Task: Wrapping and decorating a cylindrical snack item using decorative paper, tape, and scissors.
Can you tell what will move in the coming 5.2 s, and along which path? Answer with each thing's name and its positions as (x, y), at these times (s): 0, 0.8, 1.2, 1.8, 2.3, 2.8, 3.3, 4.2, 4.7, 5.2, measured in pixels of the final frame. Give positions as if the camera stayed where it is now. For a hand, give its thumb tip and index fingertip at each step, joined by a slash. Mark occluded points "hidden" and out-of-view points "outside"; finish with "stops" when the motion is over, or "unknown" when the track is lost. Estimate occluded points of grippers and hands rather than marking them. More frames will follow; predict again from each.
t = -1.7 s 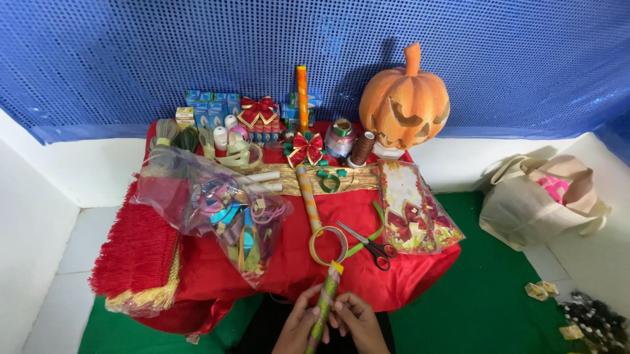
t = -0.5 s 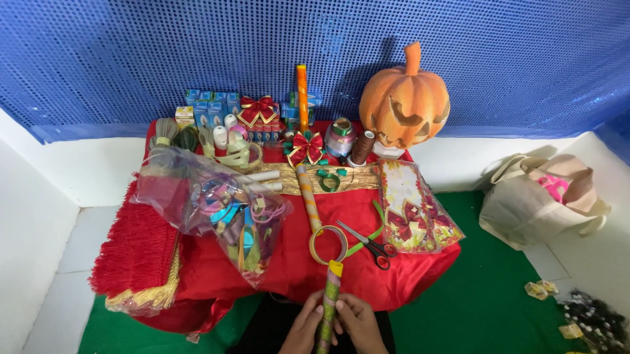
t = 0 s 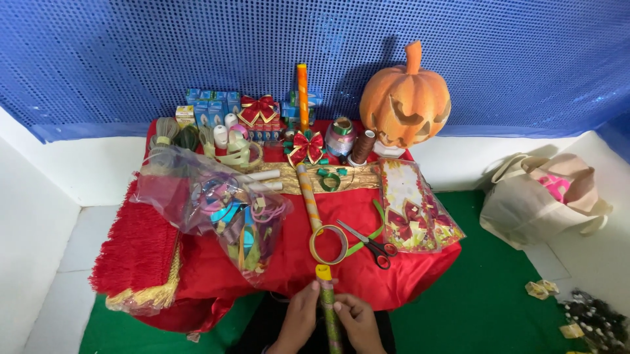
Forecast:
green wrapped tube with yellow ends: (329, 310) (326, 312) (324, 313) (324, 313) (341, 303) (338, 297) (336, 293) (336, 295) (335, 299) (328, 296)
thin pink ribbon: (331, 304) (329, 306) (327, 306) (327, 307) (347, 293) (347, 287) (348, 287) (344, 288) (343, 289) (338, 289)
left hand: (315, 286)/(334, 287) (325, 294)/(335, 303) (319, 290)/(334, 303) (311, 288)/(330, 302) (344, 324)/(336, 303) (339, 321)/(339, 307) (335, 318)/(334, 307) (335, 318)/(340, 310) (330, 313)/(343, 311) (317, 302)/(337, 312)
right hand: (337, 307)/(329, 304) (332, 312)/(328, 314) (332, 313)/(326, 314) (331, 313)/(325, 313) (351, 296)/(343, 291) (350, 292)/(348, 284) (356, 293)/(353, 293) (350, 296)/(351, 281) (351, 295)/(347, 290) (345, 300)/(341, 295)

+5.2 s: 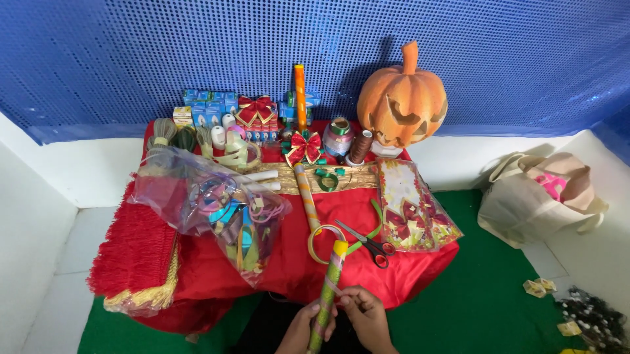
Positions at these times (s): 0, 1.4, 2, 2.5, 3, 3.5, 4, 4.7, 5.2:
thin pink ribbon: (337, 290) (333, 306) (331, 305) (330, 301) (329, 299) (332, 298) (333, 299) (341, 289) (341, 290)
left hand: (316, 303)/(335, 313) (316, 298)/(332, 316) (318, 298)/(331, 317) (314, 289)/(326, 308) (311, 286)/(325, 304) (315, 283)/(341, 298) (318, 285)/(342, 305) (334, 300)/(334, 289) (328, 295)/(339, 288)

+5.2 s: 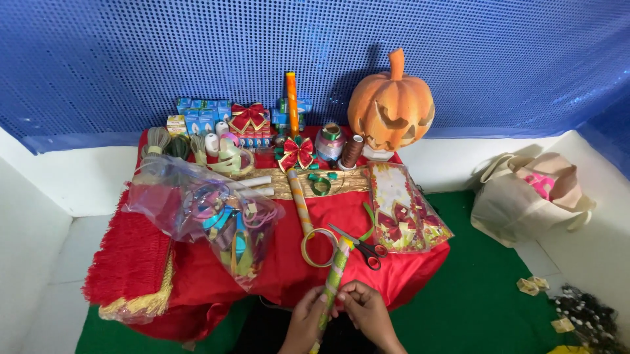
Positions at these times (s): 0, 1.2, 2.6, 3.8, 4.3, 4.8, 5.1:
green wrapped tube with yellow ends: (330, 293) (340, 291) (341, 286) (338, 283) stops
left hand: (324, 298)/(334, 292) (342, 295)/(344, 283) (338, 296)/(341, 279) (341, 302)/(334, 275) (338, 300)/(329, 273) (333, 294)/(329, 273) (330, 290)/(334, 274)

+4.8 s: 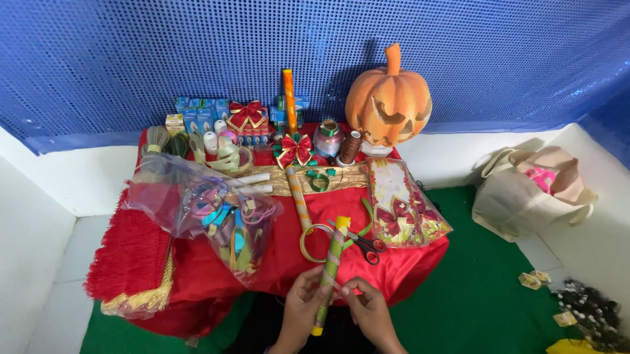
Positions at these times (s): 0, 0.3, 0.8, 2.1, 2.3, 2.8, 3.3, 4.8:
green wrapped tube with yellow ends: (330, 275) (331, 278) (331, 279) (326, 277) (324, 276) (320, 277) (316, 275) (314, 273)
left hand: (328, 289)/(324, 270) (325, 286)/(328, 270) (332, 288)/(334, 270) (322, 287)/(330, 270) (323, 284)/(329, 268) (317, 281)/(330, 267) stops
right hand: (346, 292)/(343, 295) (344, 291)/(341, 295) (342, 291)/(339, 295) (336, 295)/(333, 298) (334, 296)/(332, 299) (335, 295)/(332, 299) (339, 297)/(336, 303) (333, 296)/(329, 303)

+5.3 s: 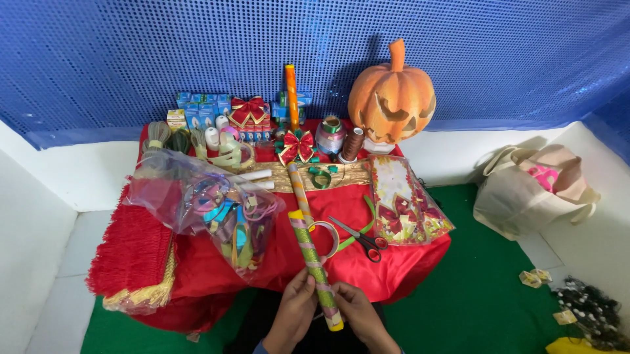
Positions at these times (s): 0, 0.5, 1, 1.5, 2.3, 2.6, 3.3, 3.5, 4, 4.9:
green wrapped tube with yellow ends: (316, 270) (316, 269) (315, 268) (310, 262) (290, 253) (285, 254) (290, 255) (289, 255) (287, 254) (292, 260)
thin pink ribbon: (328, 289) (328, 288) (327, 289) (319, 302) (306, 302) (306, 300) (311, 288) (308, 286) (308, 293) (350, 297)
left hand: (314, 277)/(326, 260) (315, 278)/(326, 263) (316, 279)/(325, 262) (316, 277)/(320, 256) (297, 265)/(298, 245) (289, 264)/(291, 249) (292, 264)/(299, 252) (293, 264)/(300, 254) (293, 263)/(298, 255) (306, 270)/(298, 259)
right hand: (332, 293)/(329, 299) (330, 296)/(323, 294) (328, 295)/(320, 293) (324, 293)/(320, 299) (307, 315)/(307, 319) (309, 308)/(309, 308) (311, 297)/(307, 290) (311, 296)/(305, 288) (311, 306)/(303, 300) (344, 282)/(345, 277)

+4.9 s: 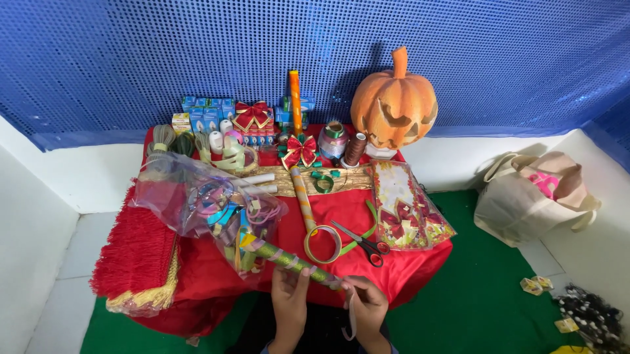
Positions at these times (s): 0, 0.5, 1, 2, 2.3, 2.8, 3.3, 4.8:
thin pink ribbon: (351, 301) (352, 302) (345, 308) (359, 294) (359, 293) (357, 288) (358, 293) (349, 305)
right hand: (345, 285)/(346, 281) (344, 286)/(345, 280) (336, 296)/(337, 292) (354, 277)/(350, 278) (353, 275)/(350, 275) (351, 273)/(350, 272) (351, 279)/(350, 278) (340, 281)/(332, 277)

